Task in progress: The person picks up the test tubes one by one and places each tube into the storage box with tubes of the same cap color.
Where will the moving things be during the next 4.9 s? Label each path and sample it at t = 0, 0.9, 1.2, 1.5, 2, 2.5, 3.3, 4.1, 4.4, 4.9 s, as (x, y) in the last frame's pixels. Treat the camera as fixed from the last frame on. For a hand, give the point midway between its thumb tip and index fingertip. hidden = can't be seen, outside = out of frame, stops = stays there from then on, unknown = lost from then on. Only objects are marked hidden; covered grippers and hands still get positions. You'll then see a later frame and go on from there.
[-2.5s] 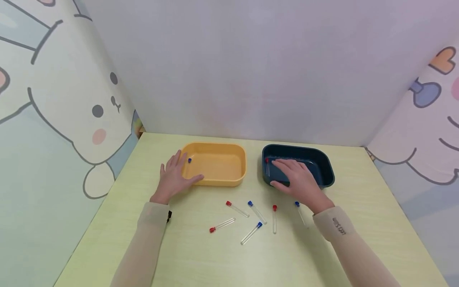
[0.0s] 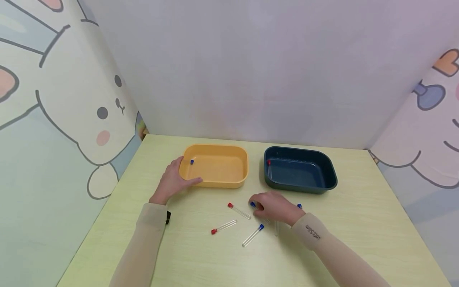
blue-capped test tube: (260, 214) (258, 203) (254, 198) (248, 188) (238, 176) (226, 168) (214, 158) (204, 164) (203, 167) (203, 169)
right hand: (252, 212) (249, 200) (246, 195) (241, 184) (232, 172) (221, 162) (211, 151) (201, 158) (200, 164) (200, 166)

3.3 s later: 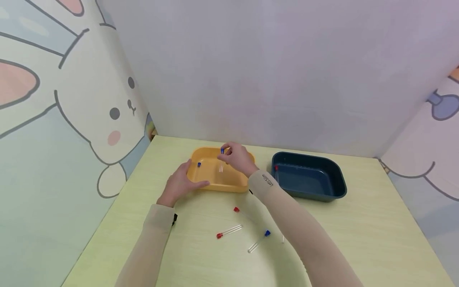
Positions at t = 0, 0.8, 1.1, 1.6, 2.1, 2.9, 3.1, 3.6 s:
blue-capped test tube: (222, 161) (211, 166) (210, 169) (209, 171) stops
right hand: (218, 154) (208, 161) (207, 166) (207, 169) (205, 168) (206, 167) (207, 166) (215, 160)

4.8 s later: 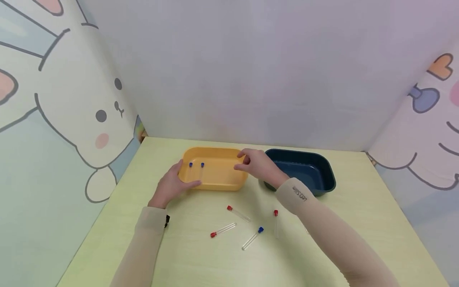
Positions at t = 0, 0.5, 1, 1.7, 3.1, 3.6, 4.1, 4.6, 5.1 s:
blue-capped test tube: (252, 238) (252, 238) (252, 238) (252, 238) (253, 237) (251, 222) (253, 210) (254, 205) (259, 195)
right hand: (236, 165) (253, 181) (261, 197) (262, 224) (262, 236) (262, 225) (263, 216) (265, 209) (267, 193)

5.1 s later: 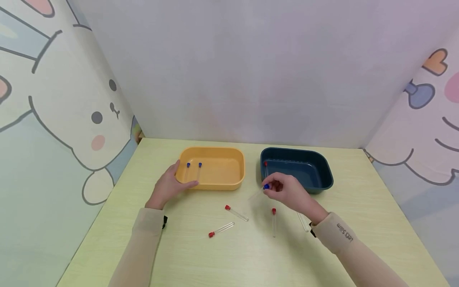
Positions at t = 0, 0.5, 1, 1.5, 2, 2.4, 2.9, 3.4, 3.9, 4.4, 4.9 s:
blue-capped test tube: (257, 194) (259, 186) (255, 177) (246, 172) (237, 165) (231, 162) (223, 159) (216, 160) (214, 163) (212, 167) (211, 172)
right hand: (265, 192) (265, 185) (260, 177) (247, 169) (241, 156) (233, 152) (224, 149) (217, 151) (214, 155) (210, 162) (209, 167)

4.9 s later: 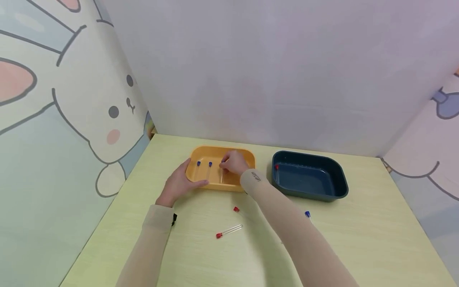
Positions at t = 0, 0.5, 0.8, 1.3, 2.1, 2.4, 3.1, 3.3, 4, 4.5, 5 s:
right hand: (219, 167) (218, 168) (218, 169) (219, 168) (218, 168) (219, 167) (227, 159) (230, 158) (243, 156) (260, 160) (283, 173)

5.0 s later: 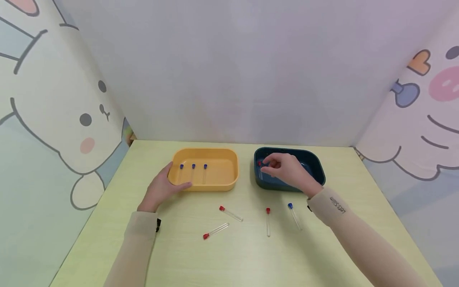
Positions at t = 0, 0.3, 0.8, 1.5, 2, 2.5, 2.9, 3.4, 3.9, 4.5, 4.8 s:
blue-capped test tube: (295, 217) (295, 217) (295, 217) (295, 217) (296, 217) (297, 218) (299, 220) (294, 216) (283, 213) (264, 201) (253, 191)
right hand: (263, 169) (276, 181) (289, 201) (292, 220) (293, 223) (294, 223) (296, 225) (293, 221) (281, 216) (262, 205) (250, 193)

